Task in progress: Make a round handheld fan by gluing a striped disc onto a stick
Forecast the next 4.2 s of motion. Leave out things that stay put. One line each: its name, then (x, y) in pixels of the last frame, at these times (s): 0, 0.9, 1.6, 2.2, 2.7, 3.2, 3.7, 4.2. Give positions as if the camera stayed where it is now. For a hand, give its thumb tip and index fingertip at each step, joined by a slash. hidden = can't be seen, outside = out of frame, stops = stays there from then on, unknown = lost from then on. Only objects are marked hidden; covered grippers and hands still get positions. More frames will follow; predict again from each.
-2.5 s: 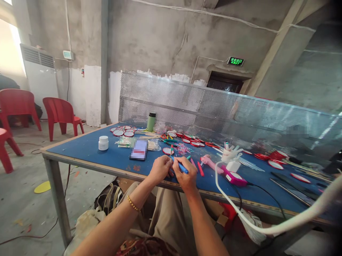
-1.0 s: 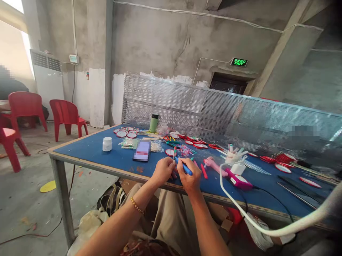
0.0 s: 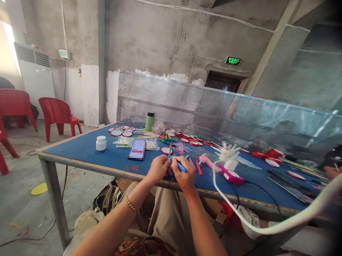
wooden craft stick with colored bands: (170, 152) (170, 152) (171, 154) (175, 157) (174, 158) (176, 156) (175, 158) (176, 160)
blue marker: (181, 166) (180, 167) (220, 173) (201, 165) (194, 160) stops
left hand: (171, 161)/(170, 166) (170, 161)/(170, 166) (174, 161)/(171, 163) (178, 164)/(173, 164) (174, 165)/(172, 164) (178, 161)/(173, 162) (178, 161)/(171, 160) (171, 161)/(171, 165)
right hand: (175, 159)/(172, 162) (175, 160)/(172, 164) (211, 165)/(207, 165) (199, 161)/(195, 159) (192, 164)/(192, 162) (181, 164)/(181, 169) (180, 169)/(178, 172) (183, 169)/(181, 173)

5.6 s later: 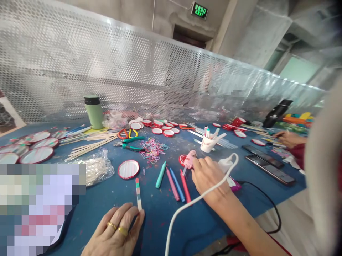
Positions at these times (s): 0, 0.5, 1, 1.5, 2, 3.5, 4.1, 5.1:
wooden craft stick with colored bands: (138, 194) (137, 192) (137, 192) (137, 192) (137, 192) (135, 194) (131, 194) (131, 195)
pink hot glue gun: (196, 164) (191, 161) (190, 161) (190, 160) (193, 159) (172, 200) stops
left hand: (136, 243)/(147, 217) (142, 246)/(149, 209) outside/(146, 210) outside/(146, 212) outside/(145, 213) outside/(147, 216) outside/(145, 218) outside/(145, 219)
right hand: (197, 167)/(193, 163) (199, 165)/(197, 169) (197, 164)/(196, 168) (196, 161)/(194, 162) (195, 159)/(196, 159) (169, 212)/(163, 198) (170, 212)/(164, 196) (173, 215)/(166, 196)

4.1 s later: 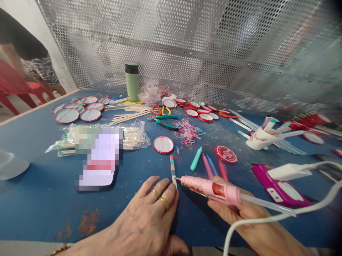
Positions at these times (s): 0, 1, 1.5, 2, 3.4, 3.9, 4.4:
pink hot glue gun: (212, 190) (213, 192) (214, 195) (214, 197) (248, 200) (240, 175) (236, 162)
left hand: outside/(188, 199) outside/(189, 201) outside/(189, 199) outside/(187, 199) (185, 234)/(183, 203) (163, 226)/(165, 205) (154, 157)/(152, 158)
right hand: (210, 201)/(202, 183) (211, 205)/(203, 184) (211, 209)/(202, 187) (214, 209)/(207, 191) (233, 207)/(221, 194) unknown

